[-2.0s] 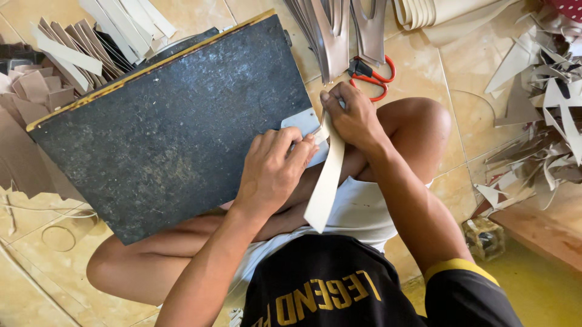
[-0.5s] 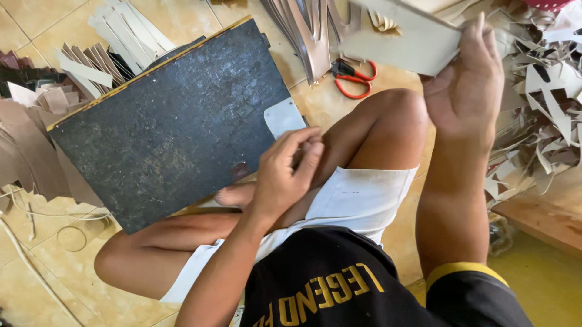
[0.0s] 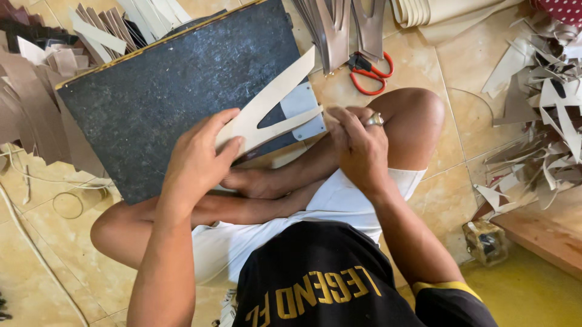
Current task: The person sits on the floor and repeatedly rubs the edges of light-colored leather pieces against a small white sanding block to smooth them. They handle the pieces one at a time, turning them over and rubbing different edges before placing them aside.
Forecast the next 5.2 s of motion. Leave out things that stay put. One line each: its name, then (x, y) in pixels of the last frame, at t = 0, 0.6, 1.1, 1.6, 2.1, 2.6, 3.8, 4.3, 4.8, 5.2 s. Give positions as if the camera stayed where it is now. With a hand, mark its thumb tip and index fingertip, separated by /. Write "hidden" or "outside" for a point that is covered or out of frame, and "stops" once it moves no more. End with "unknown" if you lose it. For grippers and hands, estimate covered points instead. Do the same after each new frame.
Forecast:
forked cream and taupe leather piece: (255, 116) (238, 115) (238, 114) (257, 119) (278, 100) (297, 99) (298, 94) (302, 109) (311, 116) (311, 103)
left hand: (244, 138)/(239, 109) (298, 131)/(297, 117) (297, 132)/(299, 125) (312, 121)/(313, 117) (309, 125)/(306, 124) (314, 122)/(315, 120) (309, 130)/(299, 110) (298, 110)/(308, 93) (306, 131)/(301, 115) (306, 132)/(302, 124)
right hand: (328, 129)/(326, 117) (316, 123)/(309, 114) (331, 134)/(308, 117) (323, 101)/(324, 107) (326, 97)/(325, 110) (323, 91)/(326, 106) (319, 119)/(315, 99) (335, 128)/(318, 111) (326, 115)/(319, 93) (322, 127)/(310, 115)

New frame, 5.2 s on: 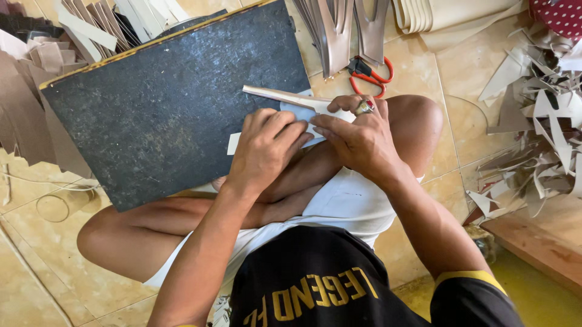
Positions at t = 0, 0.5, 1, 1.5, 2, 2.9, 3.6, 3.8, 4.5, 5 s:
forked cream and taupe leather piece: (314, 107) (332, 98) (345, 80) (350, 70) (355, 68) (253, 137) (212, 158) (210, 155) (250, 157) (324, 140)
left hand: (308, 137)/(303, 128) (318, 134)/(318, 129) (321, 140)/(317, 133) (326, 136)/(317, 136) (330, 135)/(319, 138) (221, 135)/(189, 105) (299, 137)/(299, 119) (294, 138)/(299, 123) (318, 128)/(315, 120) (322, 131)/(315, 128)
right hand: (324, 131)/(312, 119) (334, 118)/(341, 114) (331, 103)/(328, 103) (329, 91)/(325, 92) (329, 84)/(326, 83) (318, 121)/(320, 101) (324, 121)/(315, 112) (330, 129)/(314, 115) (330, 95)/(329, 106) (329, 88)/(329, 101)

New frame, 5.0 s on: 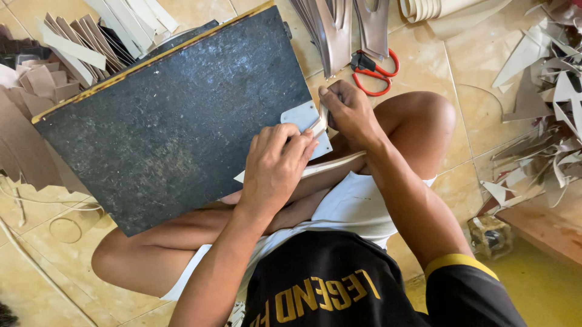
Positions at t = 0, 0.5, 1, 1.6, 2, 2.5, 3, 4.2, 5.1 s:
forked cream and taupe leather piece: (314, 169) (328, 152) (332, 130) (353, 110) (402, 141) outside outside stops
black work box with white corner plate: (176, 120) (176, 120) (176, 120) (176, 120) (176, 120) (176, 120) (176, 120) (133, 117) (157, 167)
left hand: (316, 142)/(308, 141) (322, 139)/(309, 143) (323, 137)/(312, 140) (330, 143)/(321, 143) (326, 146)/(325, 138) (306, 139)/(303, 137) (385, 176)/(381, 171) (316, 139)/(312, 102) (324, 196)/(318, 169)
right hand: (322, 88)/(324, 101) (316, 82)/(323, 94) (329, 65)/(337, 68) (379, 35)/(375, 44) (435, 76)/(393, 77) outside (374, 198)/(385, 184) (481, 227)/(489, 176) (314, 95)/(304, 80)

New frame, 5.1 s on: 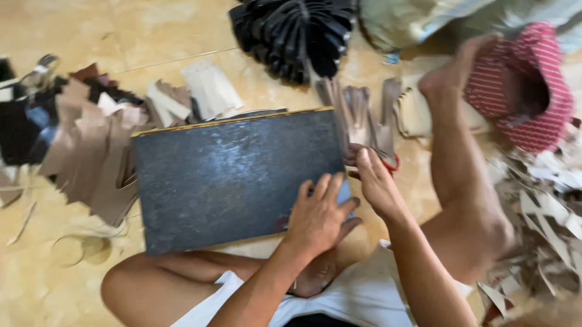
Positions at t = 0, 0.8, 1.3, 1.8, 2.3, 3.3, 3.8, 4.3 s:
forked cream and taupe leather piece: hidden hidden (106, 148) (285, 186) (291, 180) (273, 177) (326, 189) (337, 190)
black work box with white corner plate: (241, 180) (253, 175) (234, 174) (237, 163) stops
left hand: (361, 225)/(360, 204) (141, 152)/(121, 147) (183, 160)/(168, 157) (275, 166)/(253, 146) (291, 199)/(301, 179) (281, 168)/(280, 151) (320, 188)/(323, 176) (336, 190)/(337, 172)
right hand: (362, 157)/(354, 151) (344, 162)/(348, 151) (336, 159)/(344, 144) (362, 184)/(361, 164) (337, 187)/(341, 165) (369, 201)/(369, 189) (363, 193)/(362, 179) (358, 183)/(348, 172)

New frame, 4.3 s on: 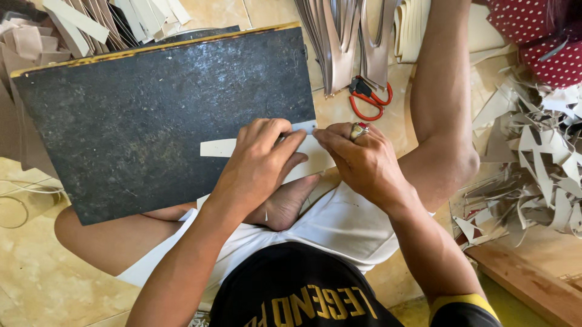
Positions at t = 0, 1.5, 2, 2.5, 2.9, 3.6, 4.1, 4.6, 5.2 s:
forked cream and taupe leather piece: (305, 159) (327, 159) (334, 147) (334, 144) (337, 148) (311, 141) (248, 138) (251, 139) (262, 141)
left hand: (303, 160)/(304, 136) (307, 155)/(312, 140) (312, 153)/(312, 136) (320, 147)/(316, 137) (324, 156)/(326, 138) (323, 162)/(314, 134) (303, 170)/(304, 145) (309, 182)/(310, 159) (316, 172)/(318, 148)
right hand: (331, 146)/(318, 133) (325, 114)/(327, 127) (325, 110)/(328, 120) (329, 111)/(331, 122) (345, 110)/(346, 121) (340, 196)/(345, 187) (321, 157)/(320, 144) (336, 162)/(321, 154) (327, 135)/(324, 145)

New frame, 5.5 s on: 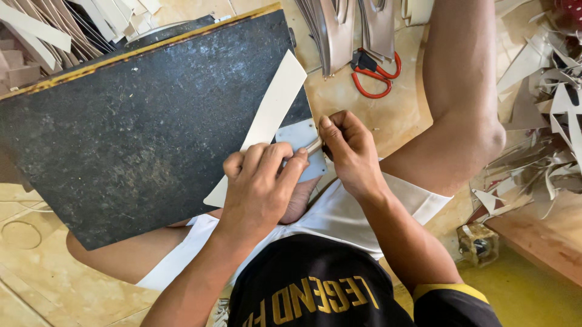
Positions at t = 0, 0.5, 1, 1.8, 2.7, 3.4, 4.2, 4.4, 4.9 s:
forked cream and taupe leather piece: (262, 129) (270, 117) (299, 119) (291, 129) (295, 153) (305, 137) (325, 123) (326, 119) (327, 105)
left hand: (301, 170)/(304, 155) (300, 155)/(300, 153) (321, 163)/(322, 148) (306, 178)/(297, 156) (282, 160)/(298, 142) (303, 179)/(294, 165) (318, 177)/(313, 159) (312, 176)/(310, 162) (315, 171)/(312, 160)
right hand: (325, 120)/(324, 133) (322, 105)/(321, 120) (331, 94)/(331, 106) (312, 145)/(327, 127) (326, 171)/(323, 148) (324, 165)/(304, 153) (326, 138)/(324, 136) (328, 132)/(324, 132) (329, 109)/(326, 113)

